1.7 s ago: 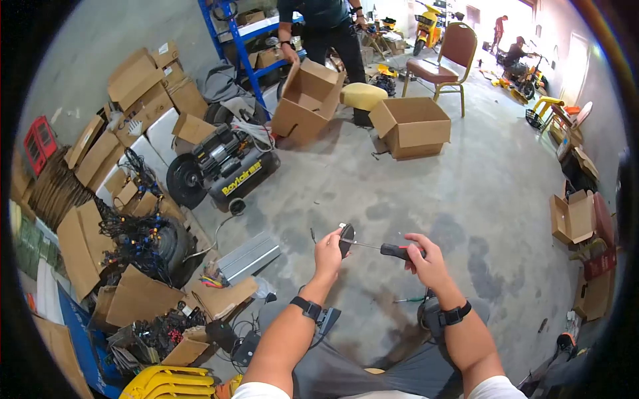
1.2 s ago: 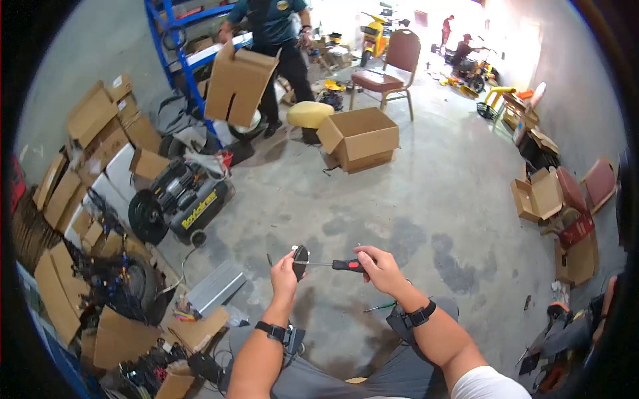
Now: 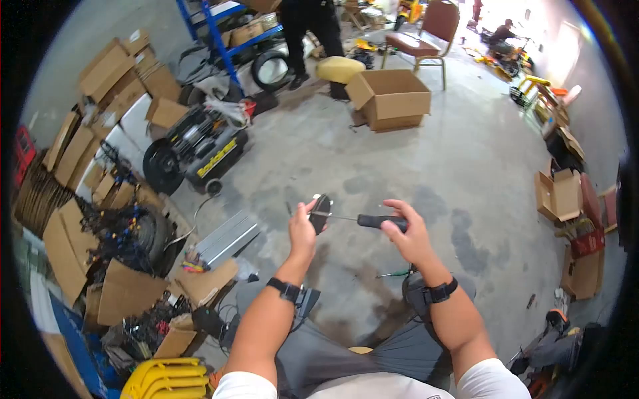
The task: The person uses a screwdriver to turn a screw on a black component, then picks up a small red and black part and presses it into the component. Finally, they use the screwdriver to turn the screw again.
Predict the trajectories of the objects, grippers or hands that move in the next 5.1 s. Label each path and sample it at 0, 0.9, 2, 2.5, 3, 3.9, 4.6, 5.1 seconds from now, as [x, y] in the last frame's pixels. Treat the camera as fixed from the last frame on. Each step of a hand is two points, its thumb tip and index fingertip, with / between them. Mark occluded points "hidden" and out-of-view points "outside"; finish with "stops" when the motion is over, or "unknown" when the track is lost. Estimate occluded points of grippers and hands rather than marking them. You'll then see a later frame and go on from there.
left hand: [300, 203]/[317, 200] [299, 200]/[318, 199] [299, 200]/[318, 198] [301, 201]/[319, 199] [312, 209]/[320, 200] stops
right hand: [384, 223]/[388, 201] [390, 219]/[399, 191] [392, 218]/[401, 187] [399, 209]/[405, 185] [396, 212]/[407, 183] [389, 216]/[395, 194] [394, 215]/[398, 186] [390, 216]/[393, 197]

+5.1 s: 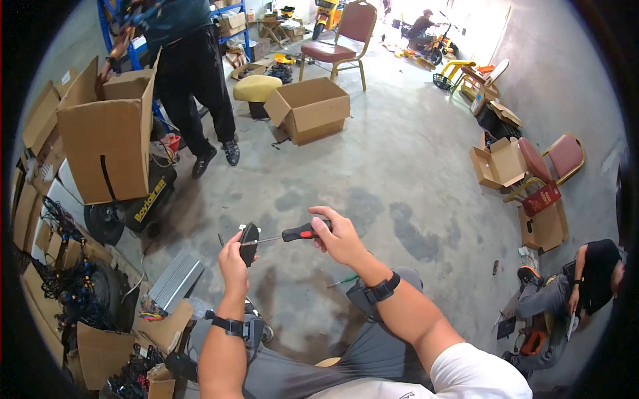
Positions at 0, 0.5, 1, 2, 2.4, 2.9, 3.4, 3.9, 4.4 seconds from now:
black and red screwdriver: [290, 234] [289, 233] [288, 235] [312, 222] [330, 221] [326, 201] [305, 220] stops
black oval component with metal tabs and cable: [249, 243] [249, 243] [250, 243] [251, 243] [255, 241] [258, 243] [261, 237] stops
left hand: [236, 243]/[243, 232] [236, 240]/[244, 231] [237, 241]/[245, 232] [233, 241]/[248, 228] [237, 239]/[251, 226] [241, 244]/[255, 230] [260, 251]/[257, 228] [264, 247]/[252, 225] [263, 247]/[252, 226]
right hand: [312, 232]/[313, 212] [311, 231]/[317, 198] [309, 232]/[311, 201] [329, 215]/[336, 185] [339, 204]/[347, 186] [351, 193]/[357, 184] [328, 206]/[333, 194] stops

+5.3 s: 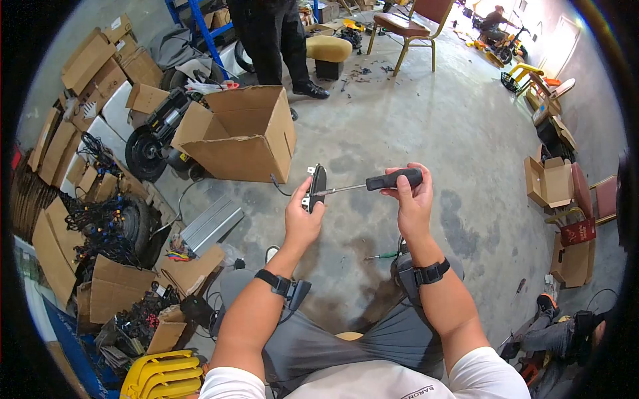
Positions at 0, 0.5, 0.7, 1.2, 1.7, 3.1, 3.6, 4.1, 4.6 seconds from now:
black and red screwdriver: [373, 184] [368, 186] [366, 188] [364, 190] [367, 186] [373, 232] [374, 238] [365, 220] [353, 223]
black oval component with metal tabs and cable: [316, 189] [313, 189] [311, 189] [310, 190] [313, 190] [343, 205] [353, 216] [339, 208] [339, 223]
left hand: [320, 204]/[311, 180] [317, 205]/[308, 182] [316, 204]/[307, 183] [314, 203]/[305, 184] [315, 204]/[306, 182] [336, 220]/[341, 190] [346, 244]/[351, 196] [336, 223]/[334, 194] [345, 236]/[339, 203]
right hand: [403, 174]/[408, 163] [394, 174]/[397, 172] [394, 178]/[395, 172] [391, 182]/[398, 157] [395, 185]/[400, 156] [355, 196]/[361, 186] [356, 196]/[352, 200] [351, 229]/[350, 186] [348, 237]/[340, 209]

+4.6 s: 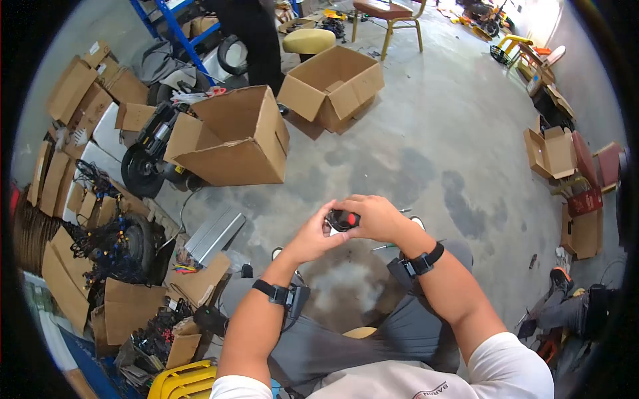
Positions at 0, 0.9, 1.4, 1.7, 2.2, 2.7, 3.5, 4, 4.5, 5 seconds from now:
black and red screwdriver: [350, 219] [356, 223] [361, 227] [364, 229] [367, 231] [352, 234] [356, 216] [380, 180] [371, 175] [361, 185]
black oval component with metal tabs and cable: [336, 220] [339, 228] [342, 230] [340, 228] [344, 232] [333, 233] [323, 218] [315, 214] [305, 203] [308, 202]
left hand: [344, 233]/[335, 199] [340, 245]/[342, 204] [346, 251]/[340, 204] [335, 243]/[330, 197] [338, 252]/[340, 205] [313, 213]/[321, 208] [310, 202]/[323, 201] [304, 199]/[313, 198] [290, 197]/[304, 187] [307, 200]/[310, 189]
right hand: [347, 234]/[336, 206] [352, 240]/[342, 210] [354, 243]/[345, 211] [344, 245]/[341, 211] [349, 253]/[344, 217] [342, 245]/[331, 216] [351, 228]/[342, 199] [372, 186]/[379, 170] [401, 167]/[399, 160] [387, 176]/[386, 168]

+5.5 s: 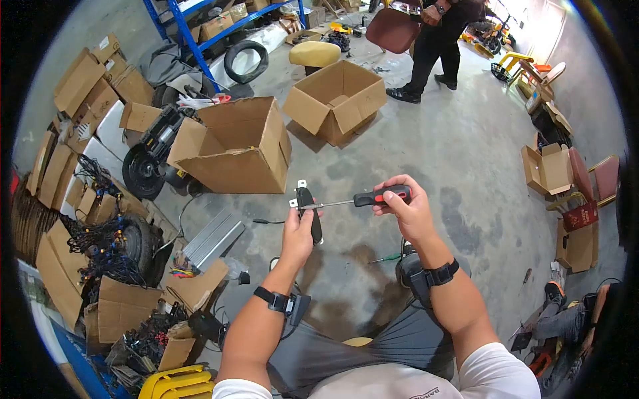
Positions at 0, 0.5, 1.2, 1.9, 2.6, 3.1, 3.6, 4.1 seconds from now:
black and red screwdriver: [361, 199] [351, 206] [352, 210] [348, 212] [353, 206] [354, 205] [354, 202] [357, 199]
black oval component with metal tabs and cable: [309, 213] [298, 215] [295, 217] [295, 217] [299, 213] stops
left hand: [308, 209]/[311, 200] [299, 212]/[300, 205] [296, 217]/[298, 212] [296, 219]/[298, 217] [302, 212]/[302, 213] [304, 211]/[305, 211] [306, 214]/[306, 213] [307, 215]/[308, 212]
right hand: [387, 192]/[385, 185] [376, 194]/[373, 209] [372, 203]/[374, 215] [369, 210]/[374, 216] [376, 207]/[377, 182] [377, 212]/[378, 186] [383, 200]/[384, 170] [386, 189]/[382, 176]

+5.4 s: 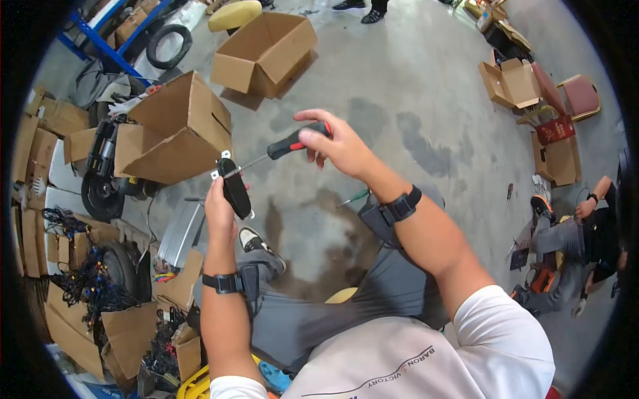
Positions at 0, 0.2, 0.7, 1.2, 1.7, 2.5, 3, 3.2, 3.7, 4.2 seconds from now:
black and red screwdriver: [277, 150] [277, 152] [279, 151] [284, 153] [271, 156] [277, 155] [281, 151] [283, 151] [330, 147] [319, 153]
black oval component with metal tabs and cable: [235, 189] [232, 188] [217, 190] [223, 187] [222, 189] [232, 182] [235, 181] [235, 182] [251, 184] [289, 195]
left hand: [217, 178]/[232, 170] [214, 177]/[230, 168] [204, 174]/[217, 165] [204, 171]/[221, 166] [206, 179]/[220, 171] [219, 181]/[229, 165] [218, 179]/[233, 164] [217, 177]/[232, 165] [239, 173]/[250, 167] [292, 202]/[285, 200]
right hand: [302, 133]/[297, 120] [304, 132]/[297, 124] [292, 139]/[291, 126] [298, 145]/[299, 128] [285, 149]/[285, 130] [302, 137]/[299, 126] [303, 135]/[301, 126] [304, 134]/[302, 127] [307, 132]/[320, 132] [300, 134]/[313, 139]

